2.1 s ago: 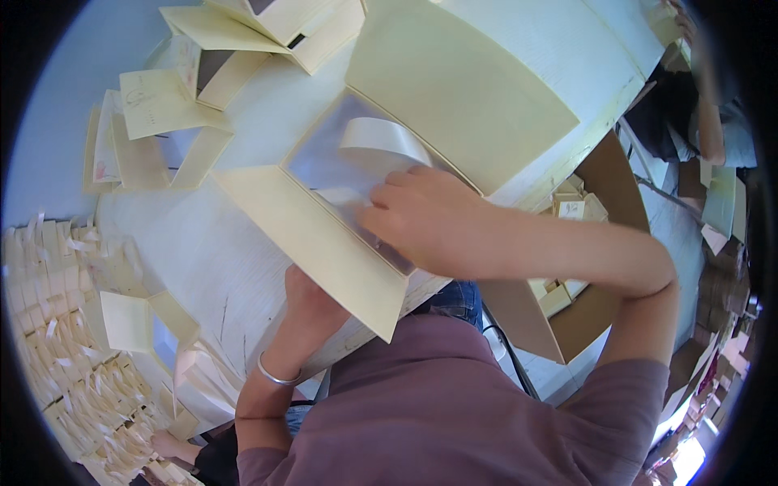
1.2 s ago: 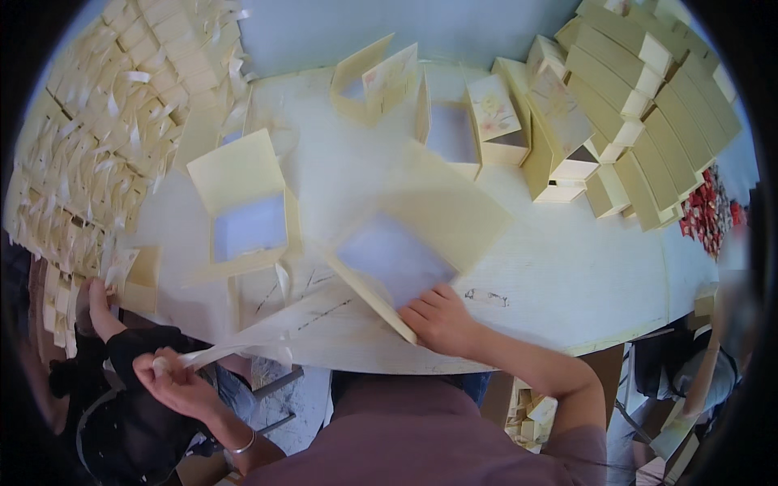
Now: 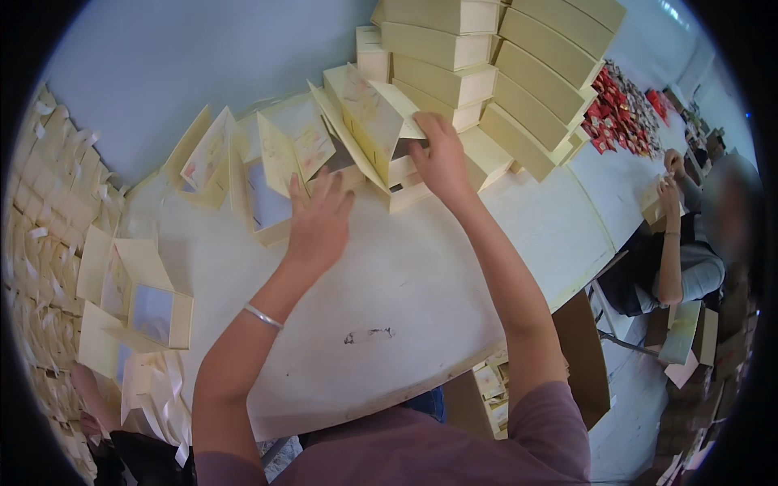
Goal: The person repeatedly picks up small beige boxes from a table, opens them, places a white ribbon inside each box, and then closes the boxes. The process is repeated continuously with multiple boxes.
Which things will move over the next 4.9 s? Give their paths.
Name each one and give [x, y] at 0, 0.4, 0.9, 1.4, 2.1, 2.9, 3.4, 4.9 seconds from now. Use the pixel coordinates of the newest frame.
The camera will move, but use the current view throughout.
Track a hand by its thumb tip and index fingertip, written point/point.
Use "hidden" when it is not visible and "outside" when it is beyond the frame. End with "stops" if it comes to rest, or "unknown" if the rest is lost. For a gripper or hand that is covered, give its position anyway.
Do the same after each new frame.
beige gift box: [379, 122] [489, 188] [518, 254] [459, 161] hidden hidden hidden hidden
beige gift box: [319, 152] [306, 158] [312, 161] [301, 151] hidden hidden hidden hidden
beige gift box: [395, 182] [395, 182] [395, 182] [395, 182] [249, 140] [273, 151] stops
left hand: [341, 220]/[346, 199] [303, 201]/[309, 182] [339, 229]/[347, 203] [323, 186]/[330, 161] [209, 178]/[190, 159] unknown
right hand: [421, 142]/[429, 118] [553, 184]/[545, 178] [587, 255]/[578, 247] [526, 157]/[520, 153] [264, 151]/[285, 122] outside [441, 269]/[430, 250] [443, 270]/[438, 247]

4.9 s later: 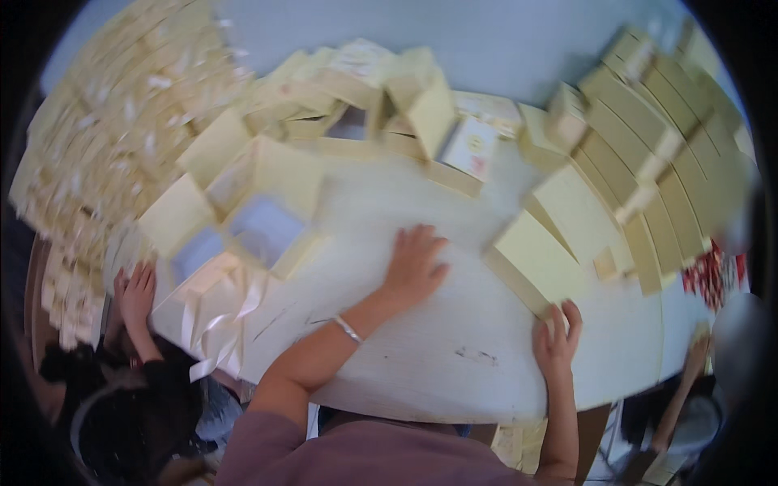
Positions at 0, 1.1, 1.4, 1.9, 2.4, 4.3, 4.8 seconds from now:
beige gift box: [536, 264] [550, 326] [552, 337] [519, 327] [492, 338] [545, 327] [551, 334]
white satin ribbon: hidden hidden hidden hidden hidden [635, 364] [569, 377]
left hand: [445, 267]/[444, 243] [500, 306]/[494, 271] [502, 300]/[493, 282] [505, 298]/[505, 259] [520, 317]/[526, 285] [507, 281]/[499, 253] [491, 282]/[495, 252]
right hand: [546, 325]/[556, 305] [560, 339]/[584, 311] [551, 358]/[587, 324] [527, 347]/[537, 345] [468, 380]/[508, 353] unknown

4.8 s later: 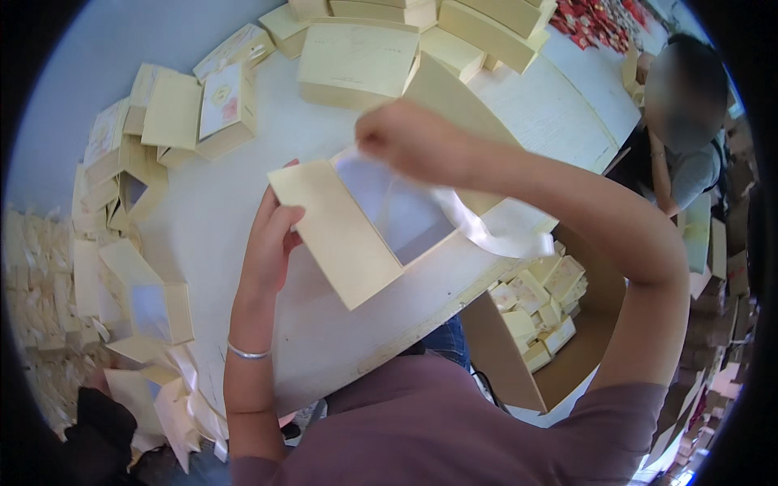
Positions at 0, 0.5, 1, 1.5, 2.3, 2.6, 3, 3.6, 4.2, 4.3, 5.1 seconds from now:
beige gift box: [395, 207] [400, 193] [392, 191] [389, 186] [399, 187] [401, 186] [402, 186] [396, 183] [355, 223] [311, 251] [217, 271]
white satin ribbon: [480, 228] [445, 272] [442, 277] [459, 286] [467, 287] [467, 288] [467, 288] [273, 236] [226, 329] [218, 367] [227, 376]
beige gift box: [359, 63] [359, 63] [359, 63] [359, 63] [359, 63] [359, 63] [359, 63] [359, 63] [359, 63] [359, 63] [345, 72]
left hand: [294, 209]/[293, 172] [286, 225]/[279, 186] [297, 230]/[296, 209] [334, 230]/[328, 216] [345, 275]/[332, 246] [351, 278]/[340, 250] [355, 275]/[349, 252] [238, 256]/[245, 251] [146, 366]/[152, 373] [162, 403]/[169, 410] [198, 432]/[192, 435]
right hand: [374, 139]/[369, 138] [368, 176]/[371, 179] [349, 193]/[348, 196] [399, 227]/[398, 224] [401, 235]/[398, 235] [398, 236]/[396, 236] [402, 236]/[403, 240] [434, 218]/[424, 164] [375, 305]/[373, 273] [349, 324]/[343, 294] [378, 93]/[387, 68]

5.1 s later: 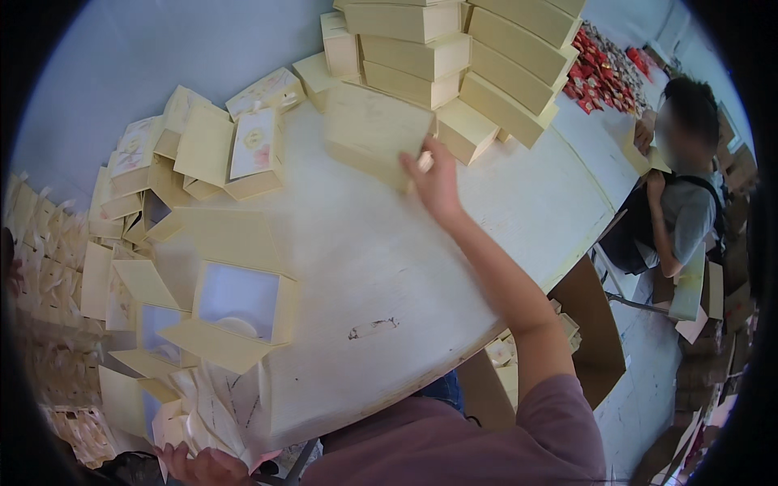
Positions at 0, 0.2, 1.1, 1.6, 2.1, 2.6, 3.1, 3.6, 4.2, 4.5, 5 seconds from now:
beige gift box: [377, 134] [380, 153] [305, 169] stops
beige gift box: hidden hidden outside outside outside [444, 241] [397, 292] [413, 303] [429, 276] [425, 282] [437, 287]
white satin ribbon: hidden hidden hidden hidden hidden hidden hidden hidden [433, 280] [427, 291] [479, 186]
left hand: [203, 448]/[195, 450] [226, 438]/[223, 439] [379, 377]/[375, 378] [376, 376]/[370, 378] [377, 373]/[373, 377] [383, 381]/[379, 370] [416, 297]/[395, 252] [357, 297]/[353, 268] [371, 307]/[376, 293] [379, 293]/[342, 250] [391, 241]/[408, 212]
right hand: [405, 159]/[416, 136] [377, 202]/[366, 184] [359, 107]/[358, 65] [441, 8]/outside [475, 4]/outside [525, 265]/[499, 238] [434, 349]/[439, 313] [430, 354]/[452, 320] [562, 261]/[578, 241] [427, 272]/[415, 254] [578, 171]/[563, 184]

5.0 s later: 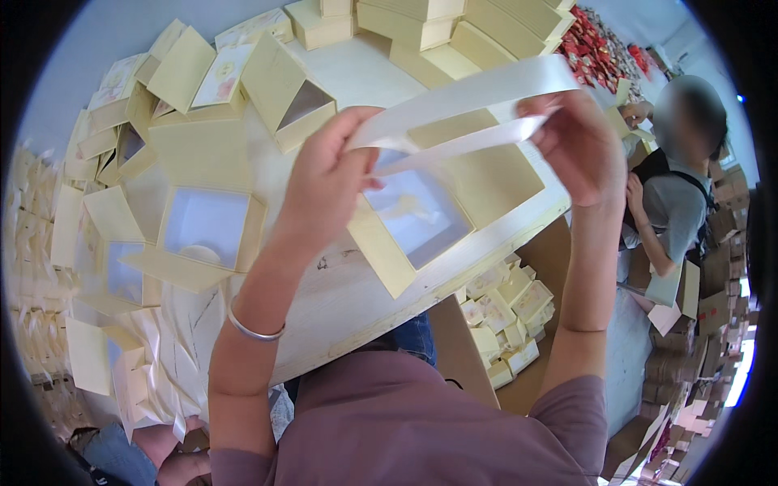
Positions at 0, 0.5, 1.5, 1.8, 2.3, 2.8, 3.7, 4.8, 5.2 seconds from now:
beige gift box: [413, 209] [413, 209] [413, 209] [413, 209] [413, 209] [408, 206] [388, 214] [417, 198] [417, 198]
white satin ribbon: [468, 97] [543, 95] [437, 167] [479, 120] [476, 252] [446, 254] [417, 260] [420, 119] [427, 131]
left hand: [372, 147]/[392, 122] [353, 105]/[374, 105] [472, 102]/[521, 141] [472, 125]/[457, 105] [287, 228]/[285, 220] [336, 244]/[324, 220] [331, 218]/[322, 196] [403, 210]/[364, 121] [401, 166]/[392, 151]
right hand: [569, 93]/[554, 103] [701, 163]/[692, 135] [467, 165]/[459, 138] [493, 126]/[481, 120] [414, 170]/[414, 174] [400, 188]/[399, 192] [404, 215]/[372, 195] [448, 124]/[489, 153] [461, 119]/[485, 162]

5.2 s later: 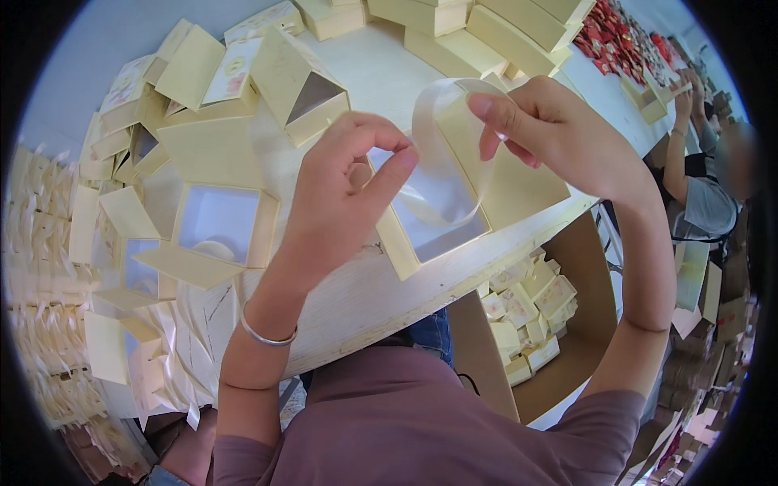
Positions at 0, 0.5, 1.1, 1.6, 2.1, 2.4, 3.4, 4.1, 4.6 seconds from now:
beige gift box: [428, 197] [428, 197] [428, 197] [438, 181] [435, 183] [436, 183] [367, 192] [400, 197] [234, 221]
white satin ribbon: [438, 122] [408, 189] [427, 178] [455, 164] [456, 162] [455, 164] [346, 238] [320, 308] [249, 330]
left hand: [410, 160]/[400, 144] [387, 139]/[408, 155] [340, 250]/[340, 241] [383, 274]/[382, 246] [384, 276]/[383, 248] [386, 269]/[385, 242] [292, 259]/[292, 259] [276, 362]/[273, 366] [223, 384]/[227, 388]
right hand: [472, 108]/[502, 156] [430, 182]/[409, 164] [441, 160]/[437, 154] [434, 241]/[439, 247] [428, 241]/[433, 248] [417, 247]/[412, 247] [384, 179]/[386, 149] [417, 287]/[424, 261] [306, 267]/[300, 253]

